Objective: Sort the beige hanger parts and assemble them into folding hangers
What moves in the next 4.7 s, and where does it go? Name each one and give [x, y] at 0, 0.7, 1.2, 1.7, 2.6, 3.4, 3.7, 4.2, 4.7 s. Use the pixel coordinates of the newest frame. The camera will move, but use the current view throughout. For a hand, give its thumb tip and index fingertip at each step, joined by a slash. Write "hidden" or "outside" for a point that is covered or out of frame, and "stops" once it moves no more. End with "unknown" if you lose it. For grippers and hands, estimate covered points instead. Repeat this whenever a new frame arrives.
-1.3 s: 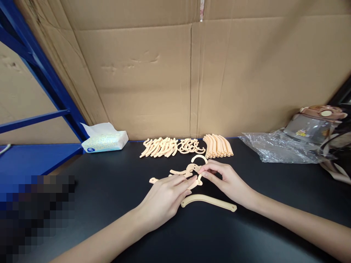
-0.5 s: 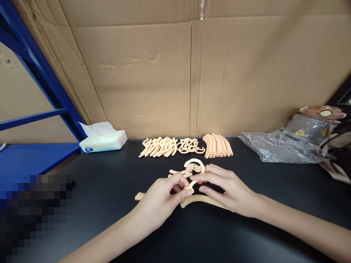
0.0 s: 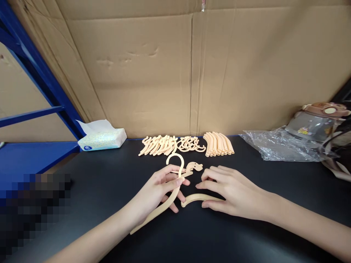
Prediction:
beige hanger arm with hook: [169, 201] [170, 201] [174, 205] [172, 208] [178, 197] [180, 199] [175, 191] [200, 202] [217, 193]
beige curved hanger arm: [207, 197] [207, 185] [208, 188] [208, 194] [210, 198] [210, 197] [194, 166] [211, 165] [210, 172]
left hand: [187, 177]/[187, 174] [185, 173]/[191, 167] [190, 179]/[196, 177] [190, 185]/[195, 183] [192, 200]/[189, 200] [192, 200]/[184, 205] [189, 189]/[187, 187] [194, 210]/[201, 198] [188, 194]/[194, 192]
right hand: [204, 204]/[199, 192] [207, 183]/[204, 190] [202, 191]/[203, 191] [201, 198]/[203, 195] [199, 200]/[213, 202] [200, 202]/[214, 202] [204, 187]/[200, 177] [209, 172]/[212, 175] [218, 171]/[210, 172]

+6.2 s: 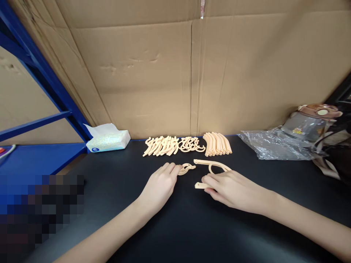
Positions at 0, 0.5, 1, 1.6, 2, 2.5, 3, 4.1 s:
beige hanger arm with hook: [214, 186] [210, 183] [210, 190] [212, 192] [209, 191] [206, 191] [205, 192] [209, 191]
beige curved hanger arm: [213, 163] [210, 159] [209, 164] [209, 164] [210, 165] [210, 164] [209, 169] [203, 162]
small beige hanger clip: [182, 172] [184, 181] [188, 196] [191, 200] [190, 197] [190, 197] [190, 199] [186, 203]
left hand: [175, 173]/[182, 171] [189, 182]/[185, 186] [190, 190]/[184, 199] [195, 199]/[184, 201] [195, 195]/[184, 197] [194, 195]/[183, 196] [194, 196]/[183, 197] [192, 206]/[186, 205]
right hand: [209, 188]/[212, 192] [205, 188]/[205, 188] [202, 196]/[202, 194] [204, 197]/[206, 196] [204, 196]/[199, 196] [204, 196]/[200, 195] [204, 197]/[203, 199] [209, 167]/[205, 172]

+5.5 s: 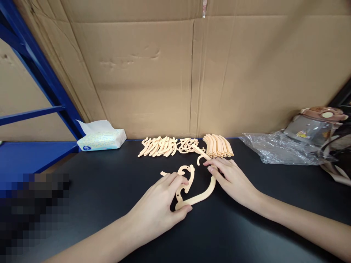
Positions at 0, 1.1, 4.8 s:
beige curved hanger arm: [207, 157] [202, 176] [206, 180]
small beige hanger clip: [180, 191] [188, 192] [193, 190]
left hand: [185, 206]/[188, 190] [183, 195]/[193, 200] [183, 190]/[191, 190]
right hand: [210, 167]/[204, 168] [216, 184]/[205, 180] [218, 166]/[212, 161]

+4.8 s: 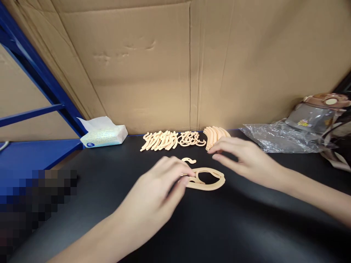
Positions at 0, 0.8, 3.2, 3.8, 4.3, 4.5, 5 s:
beige hanger arm with hook: [205, 187] [200, 217] hidden [179, 167] [177, 164] stops
beige curved hanger arm: [206, 169] [212, 195] hidden [187, 192] [190, 184] [193, 185] [193, 181]
small beige hanger clip: [193, 180] [193, 195] hidden [188, 168] hidden hidden hidden
small beige hanger clip: [183, 161] [179, 165] [220, 180] [224, 182] [215, 172] stops
left hand: [184, 180]/[192, 179] [199, 197]/[201, 193] unknown
right hand: [217, 157]/[212, 153] [196, 163]/[189, 161] [229, 184]/[217, 188] [211, 181]/[215, 180] [217, 177]/[220, 179] [219, 173]/[221, 174] [216, 172]/[217, 182]

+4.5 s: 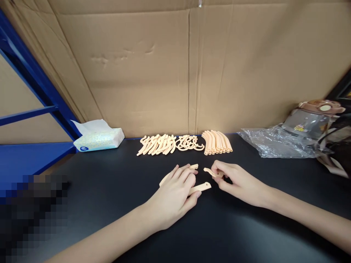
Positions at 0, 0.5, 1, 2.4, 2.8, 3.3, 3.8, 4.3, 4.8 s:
beige curved hanger arm: [191, 191] [192, 187] [192, 186] [191, 191] [190, 196] [193, 199] [195, 203] stops
small beige hanger clip: [215, 175] [214, 177] [214, 176] [214, 184] [217, 186] [204, 179] [200, 186] [200, 190] [208, 197]
left hand: [200, 193]/[198, 189] [198, 189]/[195, 190] [197, 187]/[194, 191] [198, 192]/[199, 194] [191, 185]/[189, 191] [182, 178]/[185, 170] [182, 177]/[182, 162] [180, 175]/[182, 161] [184, 178]/[185, 166]
right hand: [218, 179]/[220, 180] [215, 178]/[216, 189] [214, 176]/[215, 186] [210, 186]/[218, 187] [213, 191]/[215, 192] [217, 193]/[209, 200] [210, 215]/[203, 197] [210, 209]/[198, 197] [212, 206]/[200, 204]

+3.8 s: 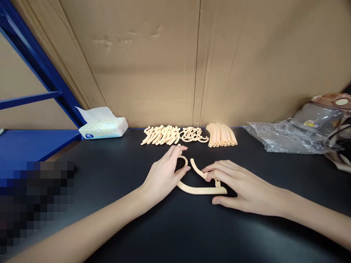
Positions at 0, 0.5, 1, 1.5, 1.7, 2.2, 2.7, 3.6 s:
beige hanger arm with hook: [175, 157] [175, 157] [176, 157] [184, 180] [190, 185] [209, 198] [179, 182] [156, 162]
beige curved hanger arm: [200, 191] [199, 191] [199, 191] [209, 185] [212, 189] [218, 180] [180, 163] [157, 150]
small beige hanger clip: hidden hidden hidden [189, 168] [194, 171] [195, 182] [165, 176] [144, 159]
small beige hanger clip: [205, 175] [204, 179] [211, 186] [208, 173] [208, 174] [205, 174] [169, 166] [147, 152]
left hand: [186, 166]/[187, 151] [184, 164]/[187, 151] [189, 167]/[190, 155] [183, 170]/[199, 165] [187, 175]/[203, 173] [200, 197]/[210, 166] [175, 187]/[181, 166] [153, 165]/[160, 150]
right hand: [214, 201]/[207, 185] [214, 197]/[203, 185] [217, 194]/[204, 192] [221, 171]/[204, 160] [221, 171]/[204, 160] [216, 174]/[211, 174] [219, 170]/[212, 155] [218, 173]/[208, 159]

